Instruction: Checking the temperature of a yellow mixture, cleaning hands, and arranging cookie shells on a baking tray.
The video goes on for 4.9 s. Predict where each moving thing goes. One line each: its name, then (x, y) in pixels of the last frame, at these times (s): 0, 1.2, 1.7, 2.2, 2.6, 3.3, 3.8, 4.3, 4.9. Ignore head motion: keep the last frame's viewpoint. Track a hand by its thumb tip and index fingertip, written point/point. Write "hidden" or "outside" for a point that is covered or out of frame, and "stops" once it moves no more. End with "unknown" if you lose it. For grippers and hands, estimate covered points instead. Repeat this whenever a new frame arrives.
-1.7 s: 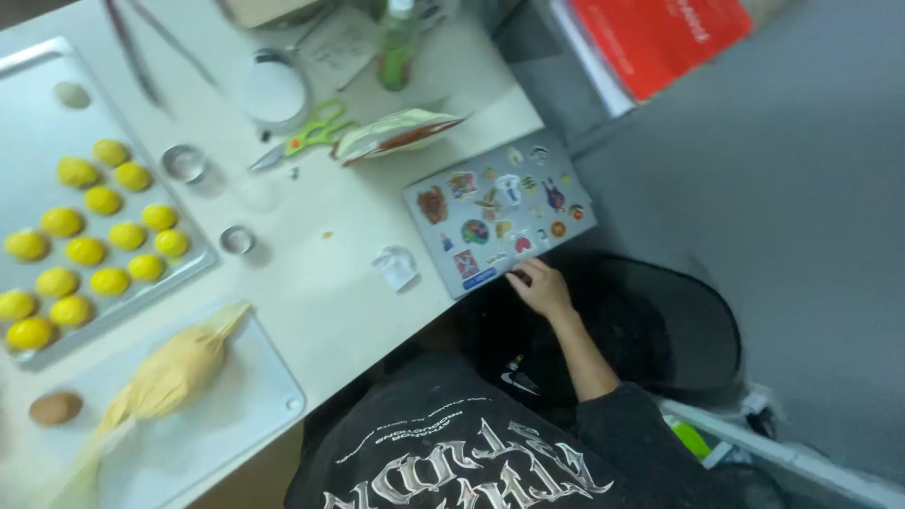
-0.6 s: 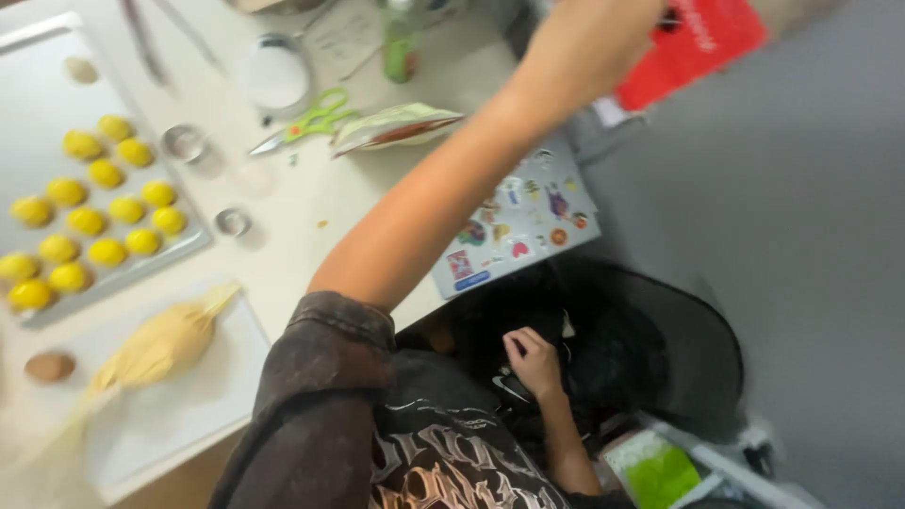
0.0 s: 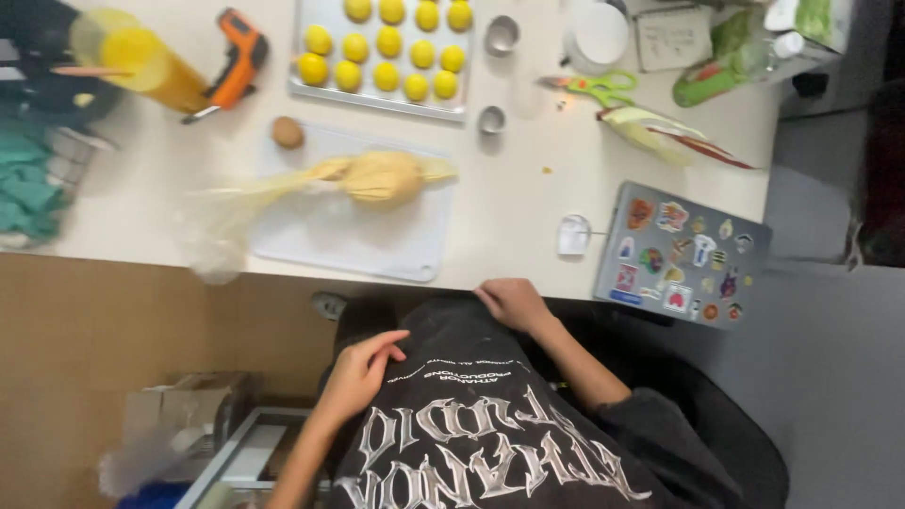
right hand: (478, 294)/(484, 295) outside outside outside outside outside outside outside outside

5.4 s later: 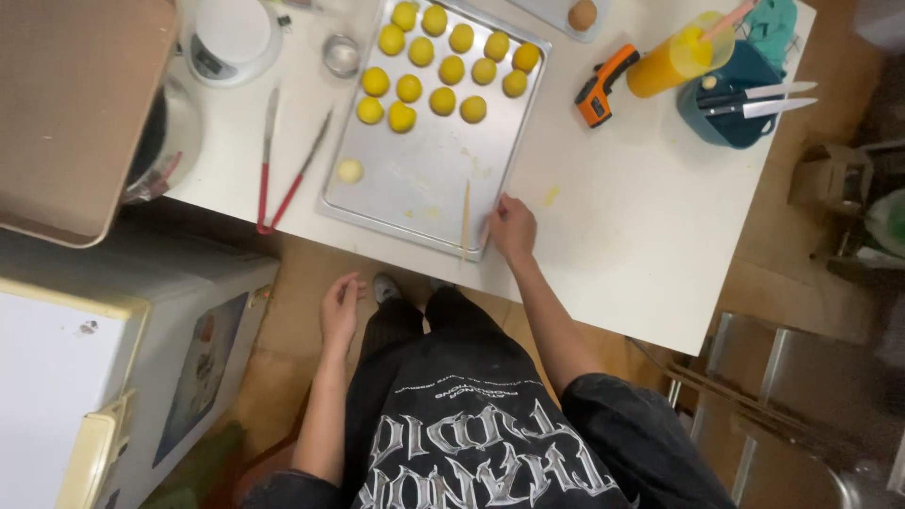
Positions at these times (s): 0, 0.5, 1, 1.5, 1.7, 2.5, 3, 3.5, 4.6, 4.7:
plastic measuring cup of yellow mixture: (679, 57) (679, 57) (679, 57) (685, 53) (666, 112) (588, 240) (584, 245) (584, 241) stops
pink stirring spatula: (727, 21) (727, 21) (722, 21) (717, 22) (704, 79) (627, 222) (615, 228) (634, 226) (621, 214) (627, 221)
left hand: (353, 282)/(358, 274) (384, 270)/(386, 263) (425, 277)/(429, 278) (488, 264)/(489, 259) (550, 236)/(546, 227) (571, 266)/(581, 214) (560, 272)/(576, 218) (565, 266)/(575, 214) stops
right hand: (493, 211)/(499, 207) (455, 234)/(466, 239) (618, 131)/(634, 134) (647, 65)/(705, 49) (630, 124)/(686, 104) (605, 248)/(609, 239) (606, 257)/(605, 246) (619, 255)/(618, 245) (610, 245)/(607, 233) (607, 248)/(606, 238)

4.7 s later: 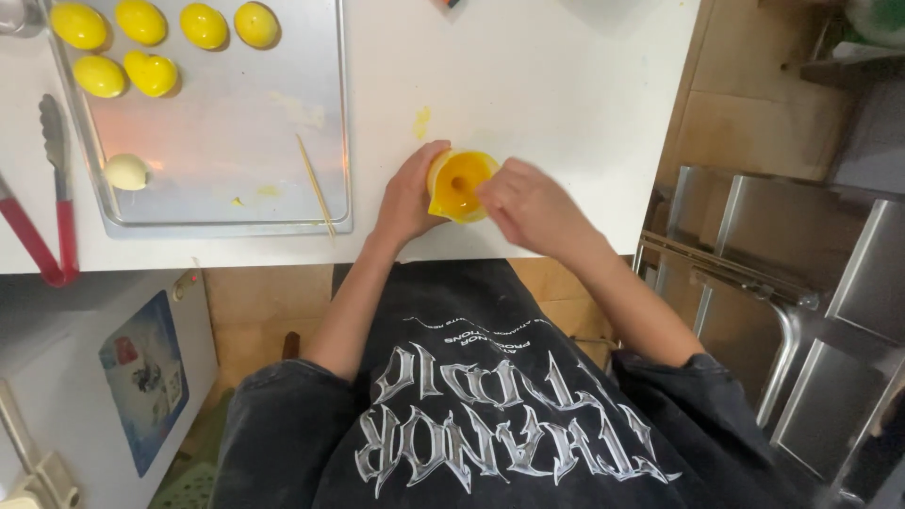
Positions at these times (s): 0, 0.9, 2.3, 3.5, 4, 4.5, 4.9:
plastic measuring cup of yellow mixture: (461, 185) (460, 187) (461, 184) (460, 183) (426, 189) (426, 190) (418, 165)
pink stirring spatula: (475, 191) (470, 177) (462, 193) (482, 165) (450, 165) (410, 177) (383, 172)
orange and black infrared thermometer: (448, 4) hidden hidden hidden hidden (479, 18) (586, 144)
left hand: (460, 210)/(444, 146) (460, 209)/(446, 148) (458, 203)/(443, 146) (456, 199)/(442, 147) (443, 215)/(390, 168) (421, 213)/(401, 150) (439, 190)/(388, 143)

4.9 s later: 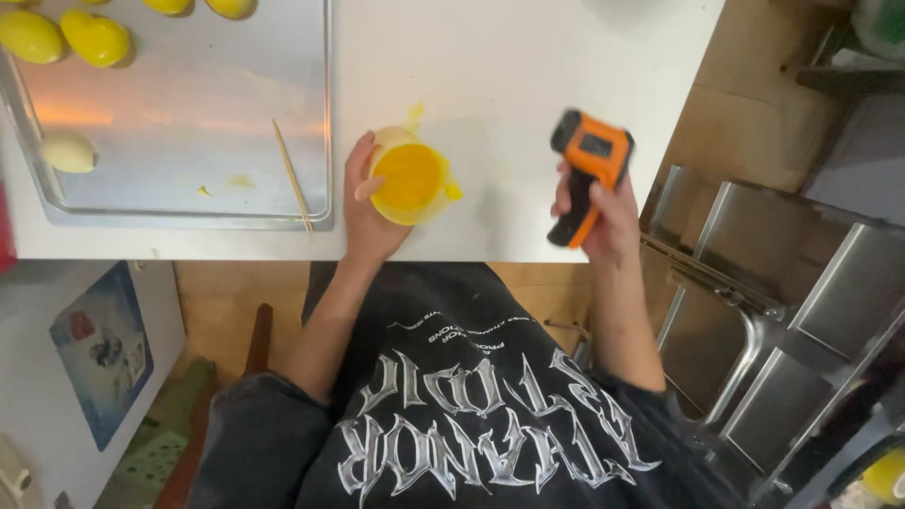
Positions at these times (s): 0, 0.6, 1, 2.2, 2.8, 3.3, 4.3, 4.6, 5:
plastic measuring cup of yellow mixture: (409, 178) (408, 174) (408, 174) (408, 174) (408, 174) (408, 174) (413, 89) outside outside
pink stirring spatula: (369, 188) (372, 188) (372, 188) (372, 188) (372, 188) (372, 188) (367, 83) outside outside
orange and black infrared thermometer: (588, 167) (465, 227) (456, 228) (450, 226) (450, 226) (572, 74) outside outside outside
left hand: (428, 195)/(377, 142) (397, 240)/(370, 205) (430, 326)/(425, 262) (438, 341)/(423, 261) (442, 339)/(423, 259) (398, 264)/(379, 227) (428, 114)/(385, 44) (459, 27)/outside (378, 99)/(357, 39)
right hand: (586, 190)/(579, 153) (445, 266)/(475, 194) (437, 269)/(471, 196) (439, 265)/(463, 196) (440, 267)/(464, 195) (547, 117)/(597, 54) outside (529, 109)/(529, 95) (399, 156)/(401, 166)

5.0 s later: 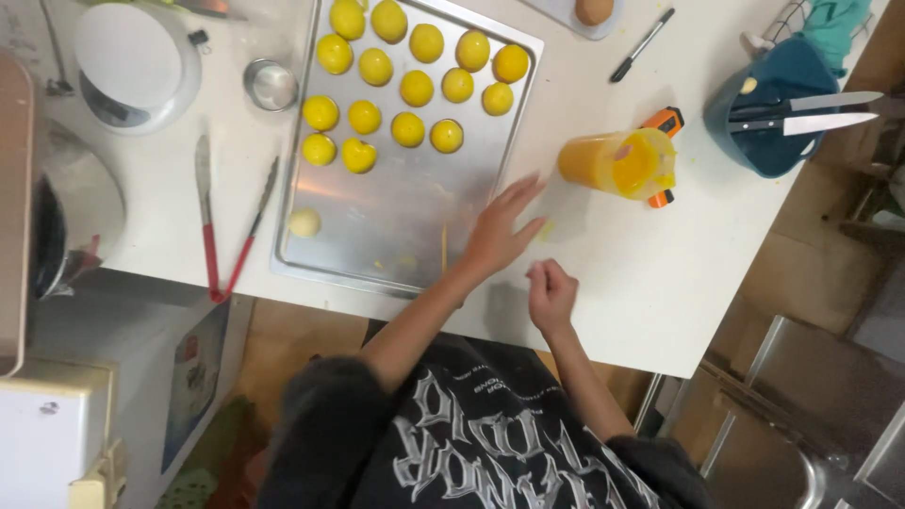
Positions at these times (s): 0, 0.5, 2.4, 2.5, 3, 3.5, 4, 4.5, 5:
stack of round brown cookies: (594, 10) (594, 10) hidden (532, 97) (381, 300) (385, 274) (373, 257) stops
left hand: (540, 223)/(537, 184) (311, 362)/(315, 357) (315, 223)/(314, 188) (327, 227)/(343, 211) (383, 266)/(414, 270) (374, 270)/(391, 264) (362, 256)/(378, 246) (376, 266)/(386, 251) (378, 269)/(385, 249)
right hand: (534, 262)/(532, 269) (488, 160)/(498, 109) (550, 52)/(560, 51) (513, 99)/(520, 107) (374, 321)/(385, 274) (376, 293)/(389, 251) (373, 281)/(383, 239) stops

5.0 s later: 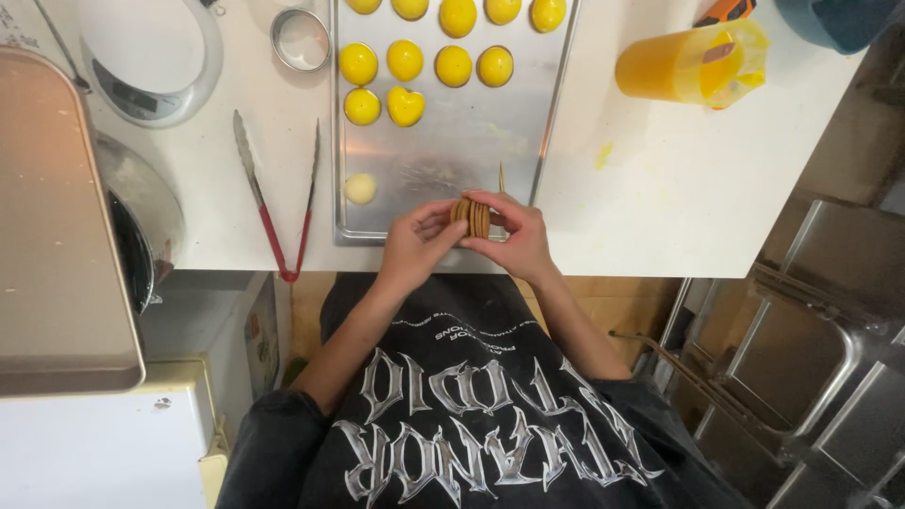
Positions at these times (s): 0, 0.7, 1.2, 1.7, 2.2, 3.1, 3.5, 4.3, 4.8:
stack of round brown cookies: (471, 218) (464, 217) (458, 211) (505, 135) (525, 86) hidden hidden hidden (523, 101)
left hand: (459, 226)/(458, 204) (465, 228)/(458, 201) (466, 223)/(459, 195) (443, 220)/(447, 205) (409, 223)/(416, 213) (844, 413)/(848, 410) outside (829, 358)/(816, 347) (567, 421)/(568, 418)
right hand: (464, 242)/(469, 194) (461, 244)/(467, 192) (462, 233)/(462, 189) (498, 154)/(502, 125) (509, 130)/(513, 102) (689, 404)/(692, 398) (712, 406)/(712, 401) (762, 362)/(759, 354) (684, 334)/(678, 326)

